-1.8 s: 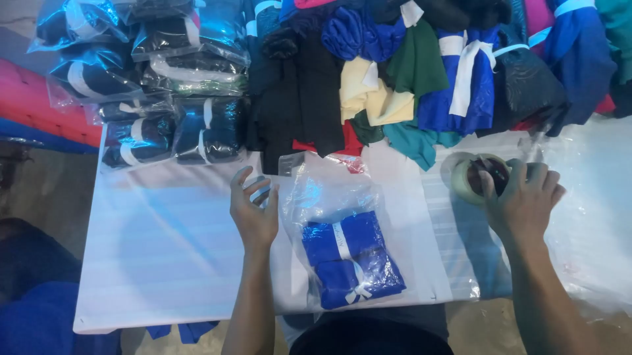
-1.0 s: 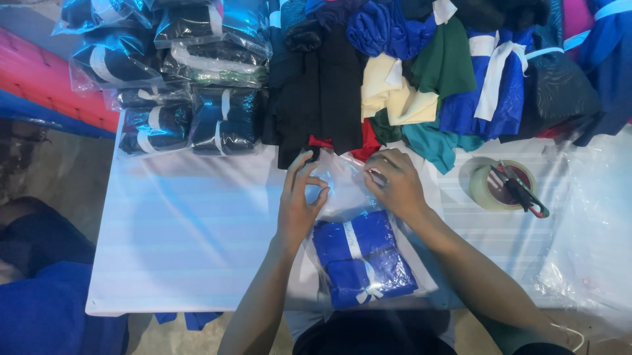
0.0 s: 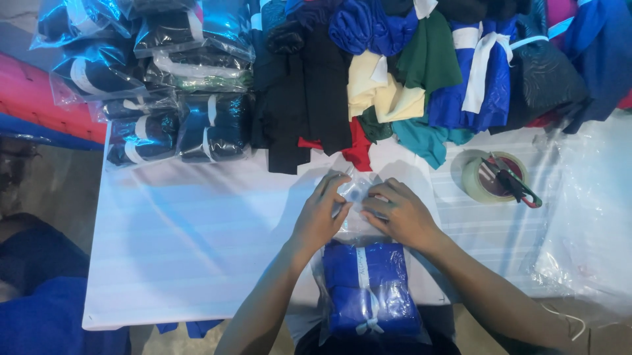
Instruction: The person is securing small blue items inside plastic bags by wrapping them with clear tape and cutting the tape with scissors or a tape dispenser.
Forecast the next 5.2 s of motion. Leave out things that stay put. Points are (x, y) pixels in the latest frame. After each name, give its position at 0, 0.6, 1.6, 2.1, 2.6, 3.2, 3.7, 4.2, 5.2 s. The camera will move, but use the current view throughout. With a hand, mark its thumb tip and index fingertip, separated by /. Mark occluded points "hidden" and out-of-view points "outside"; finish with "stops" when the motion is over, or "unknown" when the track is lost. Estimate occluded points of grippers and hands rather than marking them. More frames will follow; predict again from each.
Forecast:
left hand: (349, 203)/(351, 179) (338, 202)/(348, 174) (350, 198)/(368, 162) (354, 199)/(362, 161) (351, 190)/(351, 151) (359, 209)/(356, 163) (355, 197)/(357, 157) (353, 195)/(363, 165) (352, 207)/(361, 181)
right hand: (365, 209)/(365, 206) (366, 207)/(361, 208) (363, 212)/(361, 213) (367, 210)/(361, 208) (373, 207)/(373, 197) (359, 171)/(354, 159) (375, 205)/(374, 203) (360, 209)/(362, 204) (366, 207)/(364, 203)

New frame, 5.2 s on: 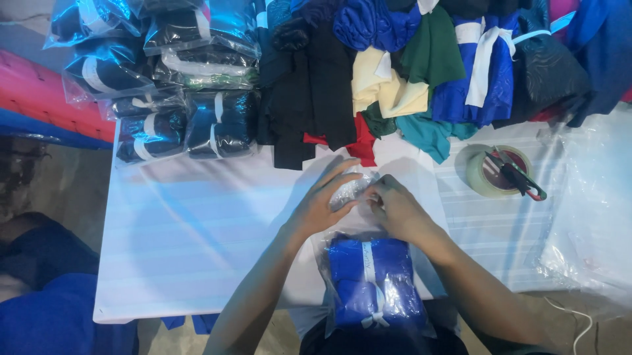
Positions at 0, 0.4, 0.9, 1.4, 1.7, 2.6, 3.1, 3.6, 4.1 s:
clear plastic bag of blue fabric bundles: (370, 270) (371, 267) (371, 253) stops
left hand: (357, 200)/(366, 174) (325, 206)/(326, 195) (336, 182)/(338, 181) (344, 181)/(348, 170) (347, 179)/(354, 172) (347, 176)/(353, 170) (347, 178)/(352, 170) (347, 172)/(354, 165) (348, 175)/(353, 175)
right hand: (371, 202)/(369, 198) (398, 197)/(396, 182) (397, 183)/(390, 173) (382, 176)/(381, 167) (376, 175)/(375, 173) (379, 169)/(381, 159) (380, 172)/(377, 166) (384, 173)/(378, 166) (382, 169)/(374, 160)

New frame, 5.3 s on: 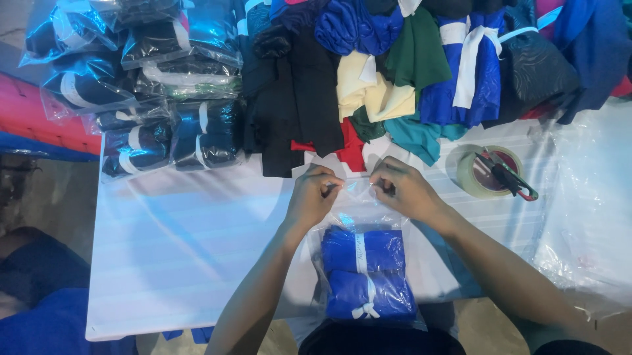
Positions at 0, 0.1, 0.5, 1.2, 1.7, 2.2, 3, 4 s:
left hand: (338, 188)/(344, 184) (339, 188)/(345, 185) (344, 183)/(340, 184) (337, 188)/(338, 182) (332, 187)/(335, 184) (333, 187)/(335, 188) (335, 190)/(331, 196) (338, 190)/(339, 190)
right hand: (375, 189)/(373, 186) (376, 187)/(375, 188) (374, 188)/(374, 185) (376, 185)/(373, 183) (376, 182)/(383, 180) (377, 187)/(375, 179) (383, 184)/(389, 192) (374, 188)/(385, 187)

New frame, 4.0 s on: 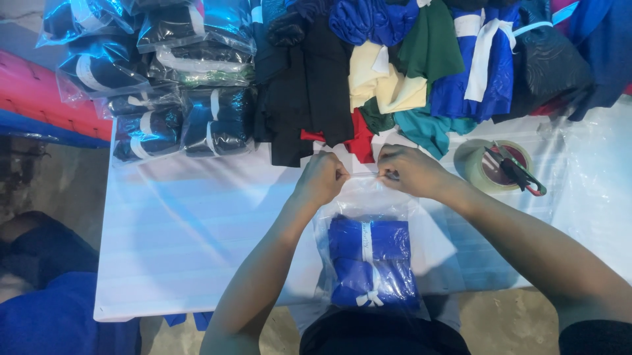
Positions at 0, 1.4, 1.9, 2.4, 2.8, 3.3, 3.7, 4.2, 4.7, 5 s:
left hand: (345, 180)/(346, 181) (338, 190)/(336, 194) (346, 187)/(341, 185) (345, 187)/(348, 184) (345, 187)/(346, 185) (337, 187)/(341, 184) (334, 183)/(336, 189) (340, 184)/(337, 193) (334, 185)/(336, 193) (332, 187)/(334, 182)
right hand: (381, 178)/(392, 178) (388, 191)/(390, 191) (383, 187)/(392, 186) (384, 187)/(391, 187) (393, 181)/(389, 176) (388, 180)/(391, 182) (388, 177)/(394, 184) (385, 181)/(382, 182) (387, 179)/(387, 182) (384, 181)/(388, 181)

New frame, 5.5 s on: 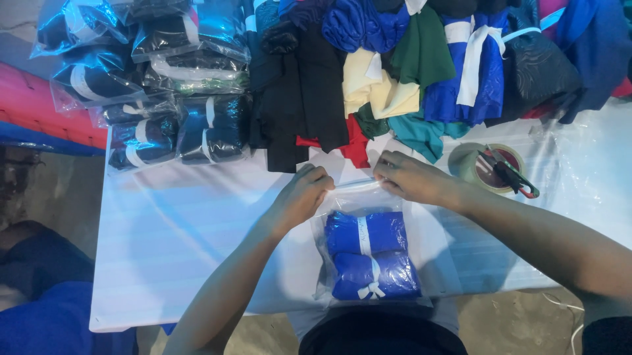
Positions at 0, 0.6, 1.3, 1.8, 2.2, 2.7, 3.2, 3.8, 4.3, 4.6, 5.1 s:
left hand: (325, 193)/(329, 192) (324, 192)/(319, 203) (331, 192)/(327, 199) (328, 193)/(330, 193) (329, 194)/(329, 193) (329, 199)/(326, 203) (329, 203)/(322, 210) (324, 199)/(324, 194) (324, 207)/(319, 209) (320, 208)/(318, 216) (316, 206)/(321, 200)
right hand: (379, 183)/(380, 178) (400, 190)/(398, 196) (389, 186)/(386, 180) (393, 186)/(392, 182) (391, 187)/(391, 183) (402, 186)/(401, 194) (398, 195)/(405, 198) (396, 188)/(396, 183) (406, 190)/(406, 196) (413, 202)/(412, 204) (408, 196)/(409, 201)

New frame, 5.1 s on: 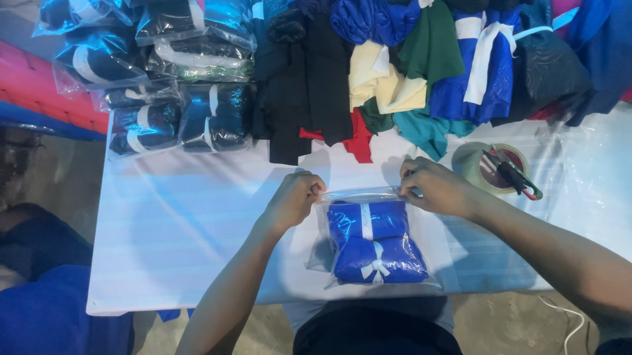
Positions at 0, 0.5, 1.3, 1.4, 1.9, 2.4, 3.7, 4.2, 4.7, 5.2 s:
clear plastic bag of blue fabric bundles: (370, 241) (370, 241) (372, 244) (372, 245) (373, 249) (370, 232) (365, 210) (364, 216) (332, 203) (331, 212)
left hand: (316, 201)/(321, 195) (315, 204)/(322, 200) (317, 205)/(325, 211) (316, 207)/(323, 210) (318, 215)/(322, 217) (310, 209)/(320, 203) (389, 219)/(406, 164) (387, 241)/(372, 172) (362, 228)/(346, 173) (337, 198)/(319, 180)
right hand: (408, 194)/(410, 199) (405, 191)/(400, 187) (407, 203)/(415, 202) (409, 207)/(411, 203) (408, 206)/(420, 210) (420, 194)/(428, 202) (416, 200)/(411, 206) (409, 215)/(408, 186) (370, 220)/(362, 213) (352, 210)/(358, 190)

